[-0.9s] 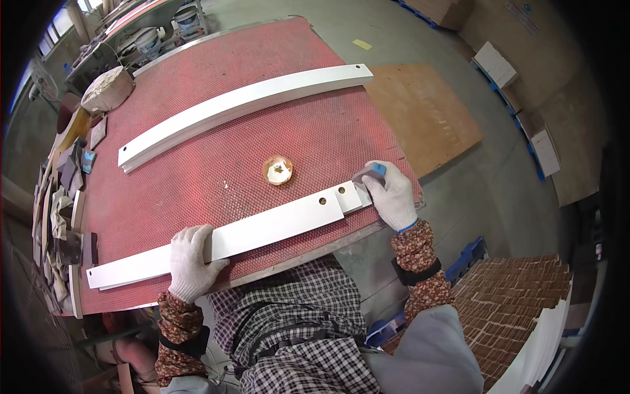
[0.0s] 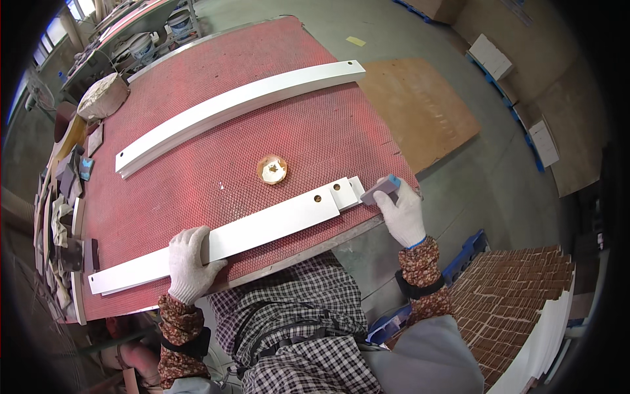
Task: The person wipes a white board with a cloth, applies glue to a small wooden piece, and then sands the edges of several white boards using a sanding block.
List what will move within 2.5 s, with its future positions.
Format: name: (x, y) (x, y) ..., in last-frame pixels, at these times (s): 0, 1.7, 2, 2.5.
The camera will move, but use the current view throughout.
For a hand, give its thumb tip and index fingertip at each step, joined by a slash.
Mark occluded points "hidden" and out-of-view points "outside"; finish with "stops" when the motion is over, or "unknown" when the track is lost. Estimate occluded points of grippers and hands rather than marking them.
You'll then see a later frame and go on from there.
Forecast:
gray and blue sanding block: (380, 190) (376, 166) stops
right hand: (376, 193)/(380, 185) (373, 166)/(378, 164) (369, 172)/(374, 166) (369, 173)/(376, 163)

